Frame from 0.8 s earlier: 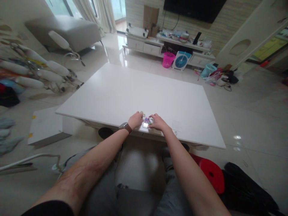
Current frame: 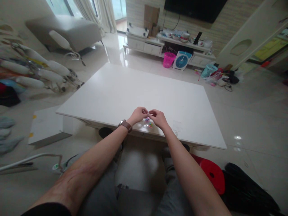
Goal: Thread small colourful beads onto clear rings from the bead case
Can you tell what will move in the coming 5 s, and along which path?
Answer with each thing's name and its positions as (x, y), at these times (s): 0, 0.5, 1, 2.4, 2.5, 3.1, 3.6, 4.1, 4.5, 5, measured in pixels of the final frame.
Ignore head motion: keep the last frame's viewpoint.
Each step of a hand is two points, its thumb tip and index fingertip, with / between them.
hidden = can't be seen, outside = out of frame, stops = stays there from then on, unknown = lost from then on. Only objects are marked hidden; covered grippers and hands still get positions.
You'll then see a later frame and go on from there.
clear plastic ring: hidden hidden hidden (145, 116) (145, 116) (148, 115) (142, 120) (142, 121) (149, 114) (149, 113)
left hand: (149, 115)/(148, 115) (148, 117)/(149, 114) (139, 118)/(143, 115) (143, 115)/(143, 116) (144, 116)/(144, 117) (145, 116)/(147, 117) (141, 119)/(142, 120) (141, 120)/(141, 121) (148, 113)/(149, 114) (147, 112)/(149, 113)
right hand: (148, 115)/(147, 114) (151, 116)/(151, 116) (155, 119)/(152, 117) (150, 119)/(150, 118) (150, 119)/(150, 119) (154, 168)/(152, 168) (150, 174)/(148, 174) (151, 176)/(149, 177) (149, 179)/(148, 176) (158, 121)/(157, 121)

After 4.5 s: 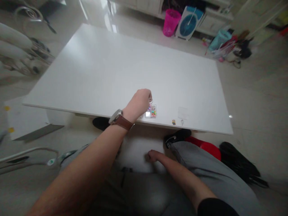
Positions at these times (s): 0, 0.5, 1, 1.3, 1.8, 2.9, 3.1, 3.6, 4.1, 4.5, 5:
clear plastic ring: (151, 101) (150, 100) (147, 102) (149, 105) (156, 104) (155, 107) hidden hidden hidden hidden hidden
left hand: (149, 100)/(151, 101) (149, 99)/(150, 100) (146, 101)/(147, 102) (146, 104)/(148, 105) (153, 105)/(154, 105) (143, 103)/(146, 102) (138, 108)/(141, 107) (139, 115)/(142, 110) (140, 111)/(140, 112) stops
right hand: (151, 161)/(150, 160) (161, 108)/(160, 108) (158, 107)/(155, 104) (157, 109)/(154, 106) (159, 107)/(156, 104) (152, 108)/(152, 109) (154, 107)/(152, 108) (155, 108)/(154, 108) (155, 108)/(154, 108) (152, 108)/(153, 109) (152, 110)/(153, 109)

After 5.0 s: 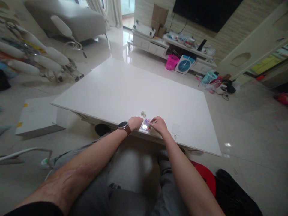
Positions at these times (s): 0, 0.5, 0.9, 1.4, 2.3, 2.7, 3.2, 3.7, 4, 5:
small metallic ring: (143, 113) (143, 113) hidden hidden hidden hidden (140, 115) (147, 114) (150, 114) (150, 115)
left hand: (140, 124)/(140, 125) (141, 122)/(140, 122) (146, 118)/(148, 117) (146, 116)/(148, 115) (141, 119)/(145, 111) (141, 116)/(143, 117) (138, 118)/(140, 118) (148, 113)/(147, 115) (152, 115)/(151, 114) (153, 116)/(151, 114)
right hand: (150, 123)/(151, 123) (154, 122)/(153, 122) (150, 118)/(150, 117) (152, 120)/(151, 120) (153, 121)/(151, 121) (153, 121)/(152, 121) (152, 121)/(151, 120) (150, 115)/(149, 114) (149, 114)/(150, 114) (150, 114)/(152, 114)

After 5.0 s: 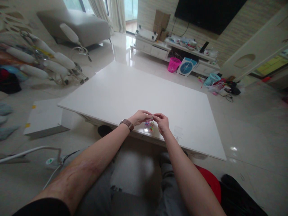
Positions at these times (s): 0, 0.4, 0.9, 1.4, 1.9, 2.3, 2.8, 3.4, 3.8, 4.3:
left hand: (154, 118)/(153, 116) (154, 117)/(152, 116) (151, 118)/(153, 118) (152, 119)/(152, 117) (151, 117)/(151, 118) (151, 117)/(151, 119) (150, 120)/(151, 121) (147, 126)/(149, 127) (145, 124)/(147, 124) (145, 128)/(146, 128)
right hand: (152, 116)/(154, 116) (151, 117)/(152, 118) (150, 116)/(150, 118) (150, 117)/(151, 118) (151, 118)/(151, 118) (151, 117)/(152, 118) (153, 117)/(152, 118) (155, 118)/(153, 119) (154, 124)/(153, 124) (154, 123)/(153, 124)

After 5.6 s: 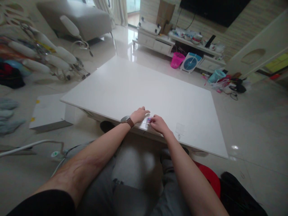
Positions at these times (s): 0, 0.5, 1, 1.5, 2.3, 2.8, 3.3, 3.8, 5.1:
left hand: (146, 116)/(149, 114) (143, 116)/(146, 116) (145, 115)/(144, 116) (150, 122)/(149, 123) (139, 117)/(141, 114) (141, 119)/(141, 119) (145, 112)/(144, 112) (145, 111)/(145, 113) (147, 114)/(148, 115)
right hand: (152, 123)/(149, 124) (153, 121)/(150, 122) (153, 121)/(150, 122) (155, 119)/(153, 120) (152, 121)/(150, 121) (152, 121)/(150, 121) (152, 121)/(150, 121) (153, 121)/(151, 121) (162, 120)/(161, 117)

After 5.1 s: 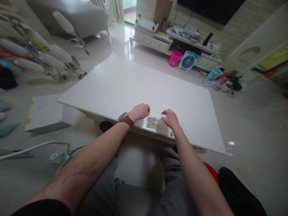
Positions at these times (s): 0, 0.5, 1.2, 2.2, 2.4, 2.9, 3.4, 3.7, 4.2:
clear plastic case lid: hidden (177, 127) (159, 118) (151, 122) stops
left hand: (148, 113)/(148, 114) (150, 120)/(149, 117) (147, 118)/(148, 115) (149, 119)/(148, 116) (149, 120)/(148, 117) stops
right hand: (162, 118)/(161, 116) (178, 136)/(174, 122) (157, 124)/(159, 111) (152, 128)/(150, 116) (152, 128)/(151, 116) (153, 128)/(151, 117) stops

